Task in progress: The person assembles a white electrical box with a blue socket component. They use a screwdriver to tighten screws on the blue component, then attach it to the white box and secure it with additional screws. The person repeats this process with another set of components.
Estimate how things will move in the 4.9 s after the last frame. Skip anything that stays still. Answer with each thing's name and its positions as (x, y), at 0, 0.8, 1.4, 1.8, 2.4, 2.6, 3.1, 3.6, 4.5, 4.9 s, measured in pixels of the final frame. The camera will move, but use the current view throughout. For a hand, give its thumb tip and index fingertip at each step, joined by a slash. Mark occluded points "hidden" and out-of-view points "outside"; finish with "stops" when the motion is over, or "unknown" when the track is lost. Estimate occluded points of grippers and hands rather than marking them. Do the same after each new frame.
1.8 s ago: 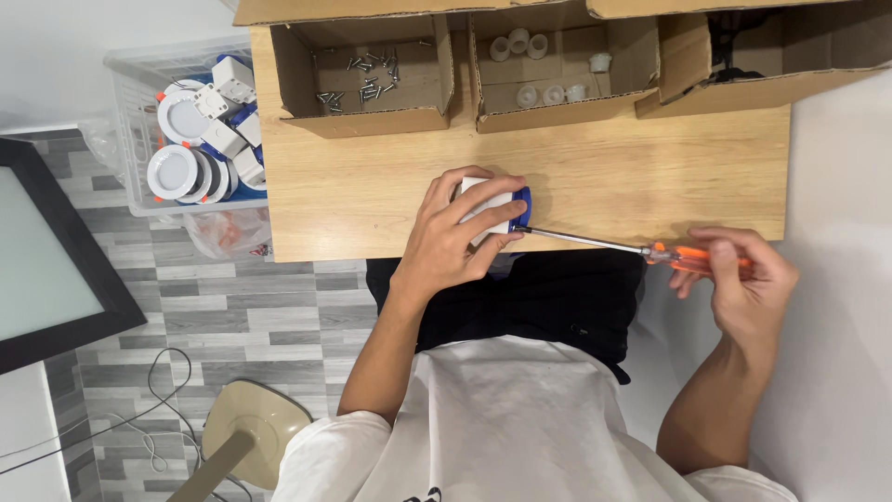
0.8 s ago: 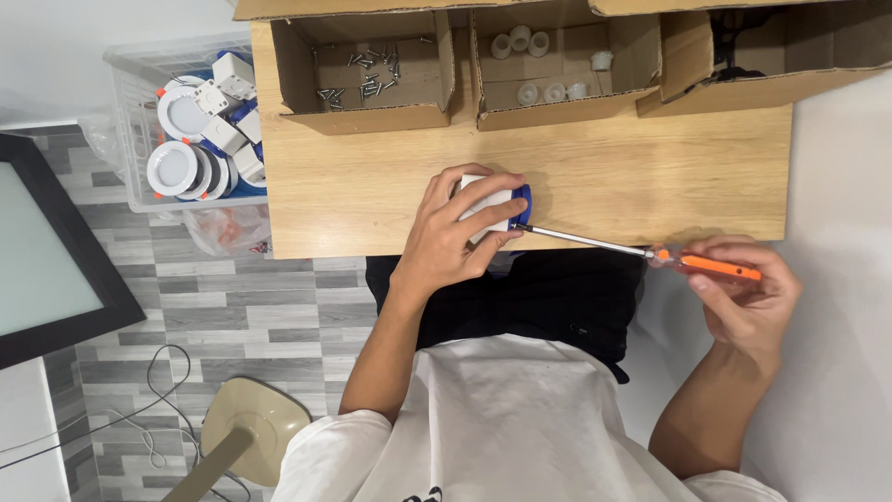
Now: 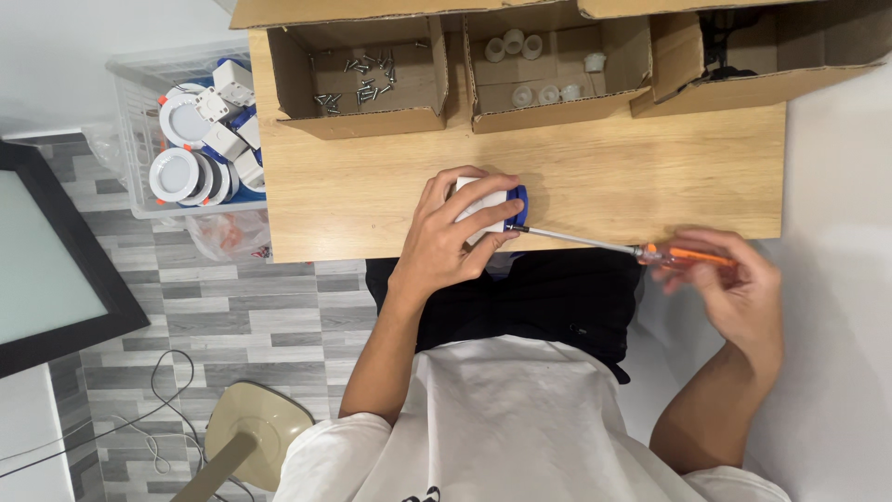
orange-handled screwdriver: (636, 251) (641, 253) (643, 244) (655, 252) (687, 245) (688, 237) (708, 201) (664, 234) (639, 238) (631, 239)
small silver screw: (510, 227) (510, 228) (510, 227) (514, 225) (429, 128) (398, 93) (402, 103) stops
left hand: (519, 231)/(523, 216) (507, 232)/(520, 216) (508, 228)/(519, 216) (519, 227)/(520, 221) (470, 190)/(466, 185) (407, 114)/(394, 116) (531, 242)/(503, 184) (521, 231)/(500, 213) (513, 232)/(513, 217) (508, 233)/(514, 218)
right hand: (699, 269)/(685, 247) (713, 259)/(710, 243) (712, 259)/(709, 240) (719, 285)/(741, 274) (762, 293)/(788, 286) (760, 285)/(786, 281) (777, 266)/(787, 255) (749, 258)/(747, 252) (724, 250)/(726, 244) (720, 238)/(698, 246)

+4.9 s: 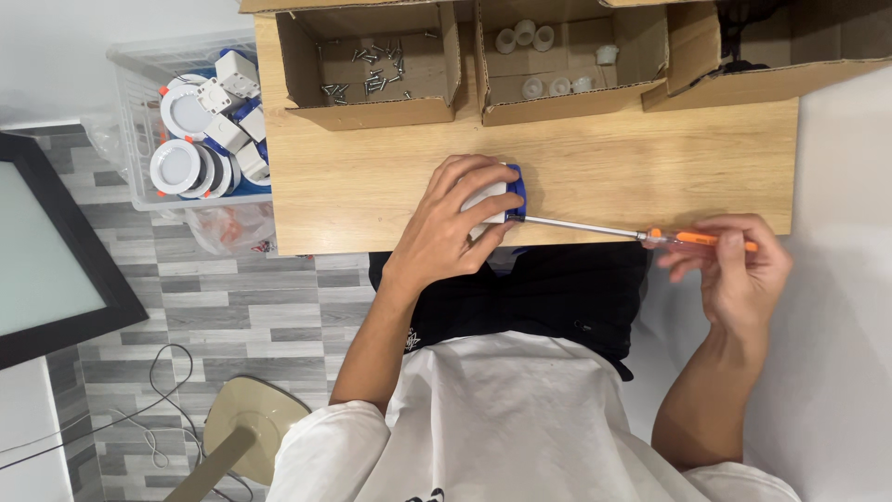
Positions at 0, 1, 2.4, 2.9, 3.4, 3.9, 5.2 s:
orange-handled screwdriver: (638, 234) (636, 238) (637, 236) (637, 239) (633, 241) (637, 239) (638, 185)
left hand: (516, 225)/(523, 211) (511, 224)/(521, 216) (509, 225)/(519, 215) (508, 226)/(518, 217) (507, 224)/(519, 218) (511, 222)/(518, 219) (291, 258)/(333, 261)
right hand: (729, 234)/(706, 241) (700, 255)/(704, 239) (689, 260)/(712, 240) (703, 252)/(705, 239) (701, 246)/(695, 231) (692, 269)/(713, 252) (679, 220)/(698, 226)

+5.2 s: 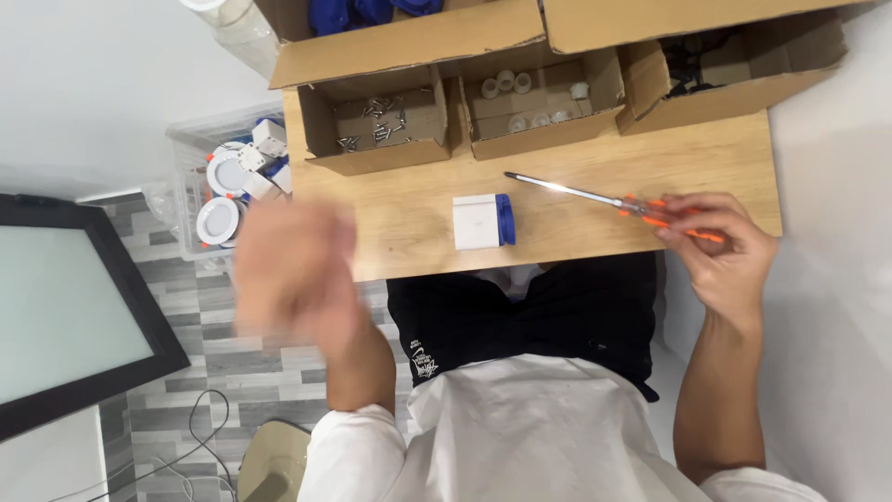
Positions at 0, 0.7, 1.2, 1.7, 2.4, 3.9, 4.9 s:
orange-handled screwdriver: (619, 204) (591, 197) (590, 190) (585, 179) (584, 191) (584, 191) (572, 192)
white electrical box: (475, 222) (475, 222) (475, 222) (475, 222) (483, 222) (448, 221) (448, 221)
blue socket with flip lid: (505, 219) (505, 219) (505, 219) (505, 219) (510, 221) (514, 309) (461, 318)
left hand: (300, 276)/(338, 281) (357, 473)/(356, 494) (359, 450)/(358, 459) (351, 431)/(345, 443) (503, 256)/(497, 217) (496, 317)/(520, 299) (449, 361)/(435, 311)
right hand: (661, 232)/(678, 236) (638, 220)/(645, 213) (630, 216)/(639, 207) (627, 200)/(623, 200) (502, 264)/(501, 196) (521, 309)/(520, 307) (587, 195)/(600, 170)

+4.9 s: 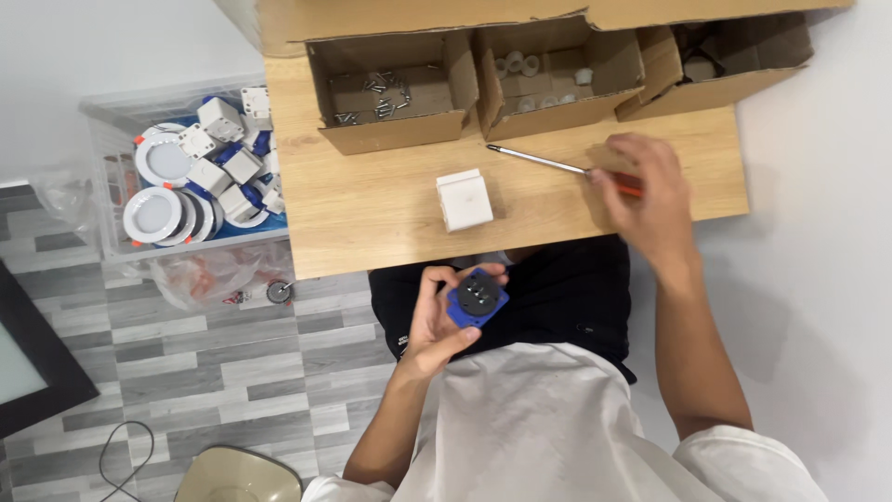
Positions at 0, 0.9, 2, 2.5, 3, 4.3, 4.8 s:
orange-handled screwdriver: (583, 172) (559, 298) (585, 308) (580, 281) (580, 265) (582, 271) (575, 288)
blue socket with flip lid: (477, 298) (481, 273) (535, 247) (537, 211) stops
left hand: (482, 338)/(460, 289) (516, 289)/(498, 250) (520, 236)/(547, 220) (528, 189)/(554, 185) (525, 190)/(552, 184) (525, 191)/(553, 196) (528, 190)/(556, 196)
right hand: (603, 172)/(620, 146) (576, 324)/(561, 292) (600, 324)/(589, 294) (595, 296)/(585, 264) (594, 284)/(583, 254) (594, 286)/(581, 257) (590, 295)/(575, 262)

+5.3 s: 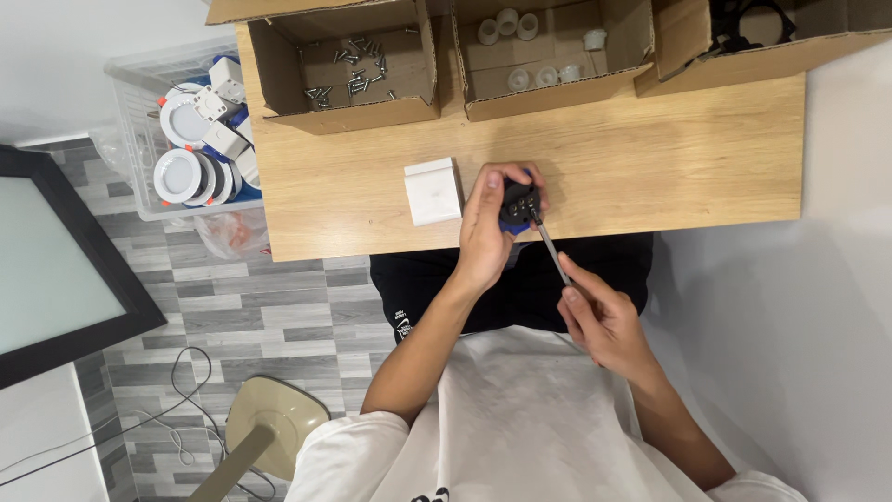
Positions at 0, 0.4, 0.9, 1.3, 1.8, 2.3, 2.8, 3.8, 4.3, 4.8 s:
orange-handled screwdriver: (567, 283) (563, 279) (567, 272) (557, 289) (564, 278) (563, 277) (556, 308) (649, 204) (617, 154) (623, 153)
blue socket with flip lid: (519, 205) (520, 202) (524, 202) (520, 207) (522, 205) (522, 203) (522, 205) (476, 184) (498, 176) (510, 164)
left hand: (494, 183)/(529, 190) (497, 181)/(530, 189) (503, 186)/(538, 191) (497, 184)/(532, 193) (498, 183)/(532, 192) (498, 183)/(533, 189) (500, 182)/(535, 190) (467, 191)/(473, 161) (532, 211)/(492, 139) (528, 203)/(497, 146)
right hand: (577, 302)/(561, 265) (572, 297)/(560, 262) (575, 294)/(562, 259) (567, 302)/(549, 266) (574, 299)/(561, 264) (568, 295)/(555, 264) (564, 310)/(545, 272) (661, 226)/(649, 200) (621, 161)/(600, 154) (608, 160)/(609, 148)

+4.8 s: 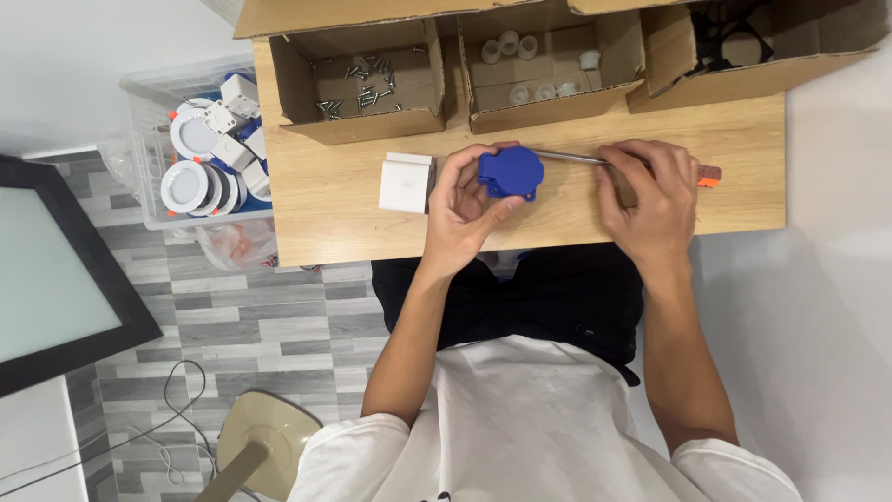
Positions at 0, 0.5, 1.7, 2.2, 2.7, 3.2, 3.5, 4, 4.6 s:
blue socket with flip lid: (510, 172) (499, 179) (513, 209) (507, 204) (508, 199) (512, 203) (507, 203) (508, 200) (516, 193)
left hand: (527, 209)/(498, 155) (481, 168)/(513, 140) (487, 187)/(549, 194) (472, 185)/(531, 178) (484, 188)/(521, 167) (484, 182)/(537, 166) (471, 185)/(520, 166) (481, 190)/(507, 178) (549, 229)/(513, 167)
right hand: (603, 170)/(603, 159) (522, 225)/(531, 170) (559, 202)/(549, 182) (511, 235)/(527, 177) (507, 235)/(518, 171) (565, 196)/(534, 188) (503, 246)/(520, 175) (507, 238)/(516, 170) (541, 203)/(534, 168)

